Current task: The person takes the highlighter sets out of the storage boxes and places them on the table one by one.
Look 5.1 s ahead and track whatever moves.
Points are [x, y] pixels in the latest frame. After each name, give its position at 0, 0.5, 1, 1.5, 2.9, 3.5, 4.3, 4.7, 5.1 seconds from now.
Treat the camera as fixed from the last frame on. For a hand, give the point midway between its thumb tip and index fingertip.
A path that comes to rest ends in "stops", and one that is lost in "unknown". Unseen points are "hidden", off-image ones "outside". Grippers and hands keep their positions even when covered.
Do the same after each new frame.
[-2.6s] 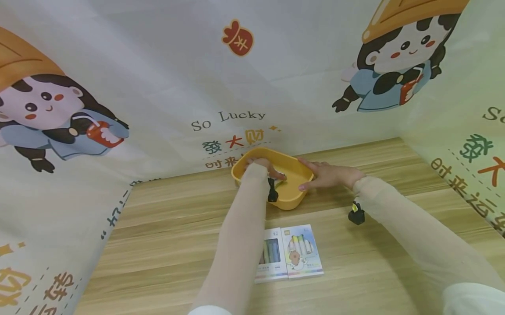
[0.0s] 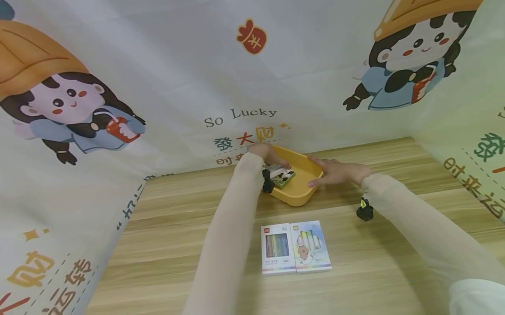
white highlighter box with window: [273, 172] [265, 171] [262, 170] [259, 172] [247, 188] [243, 198] [240, 213] [241, 220] [240, 225]
left hand: [271, 160] [267, 161] [265, 167] [262, 168] [253, 185] [250, 194] [247, 208] [247, 214] [248, 218]

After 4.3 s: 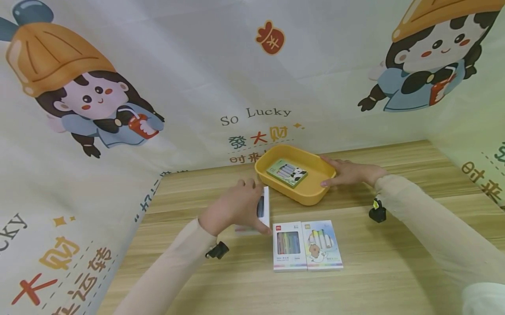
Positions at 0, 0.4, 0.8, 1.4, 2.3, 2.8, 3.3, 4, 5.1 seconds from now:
white highlighter box with window: [253, 209] [253, 216] [253, 221] [253, 231] [255, 242] [256, 245] stops
left hand: [260, 205] [260, 211] [260, 215] [261, 224] [262, 234] [263, 237] stops

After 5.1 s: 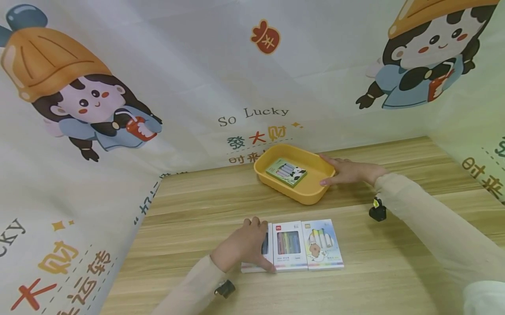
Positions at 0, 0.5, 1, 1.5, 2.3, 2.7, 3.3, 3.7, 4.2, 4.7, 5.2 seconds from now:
left hand: [264, 240] [264, 240] [264, 241] [264, 241] [264, 226] [265, 211] [274, 187] [279, 178] [282, 166] [284, 162] [284, 157]

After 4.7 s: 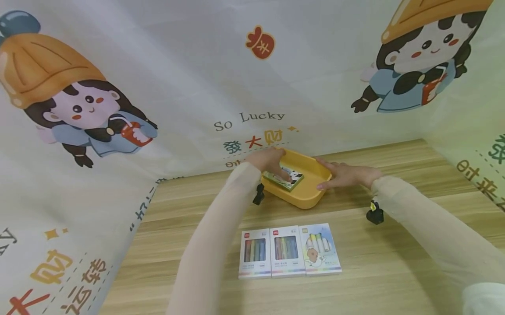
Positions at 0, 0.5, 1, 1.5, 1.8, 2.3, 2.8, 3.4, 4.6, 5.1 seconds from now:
green panda highlighter box: [283, 178] [283, 178] [283, 178] [283, 178] [283, 178] [288, 176] [289, 176] [290, 176] [291, 173] [289, 169]
left hand: [280, 166] [280, 161] [281, 158] [281, 169] [283, 167] [282, 173] stops

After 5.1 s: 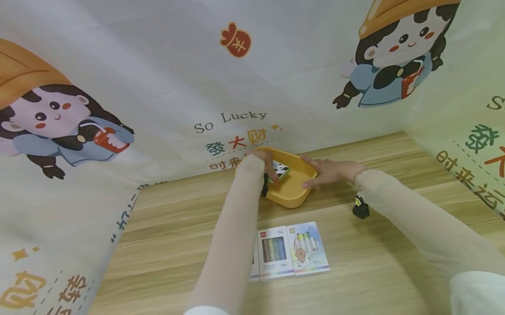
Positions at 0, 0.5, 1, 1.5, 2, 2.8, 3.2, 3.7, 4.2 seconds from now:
green panda highlighter box: [275, 169] [273, 169] [272, 168] [270, 168] [271, 169] [271, 179] [272, 185] [275, 194] [281, 206]
left hand: [266, 176] [264, 170] [265, 167] [264, 167] [264, 169] [263, 179] [264, 186] [268, 194] [274, 205]

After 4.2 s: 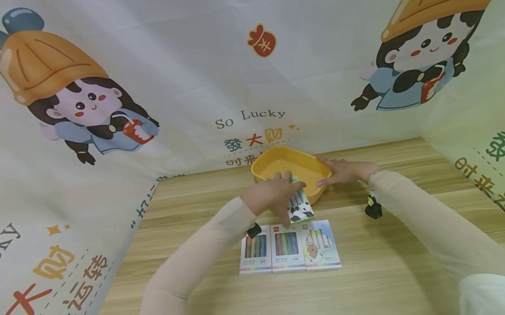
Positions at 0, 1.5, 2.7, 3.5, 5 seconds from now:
green panda highlighter box: [296, 202] [320, 224] [347, 233] [357, 237] [357, 242]
left hand: [289, 201] [313, 226] [337, 234] [345, 238] [345, 242]

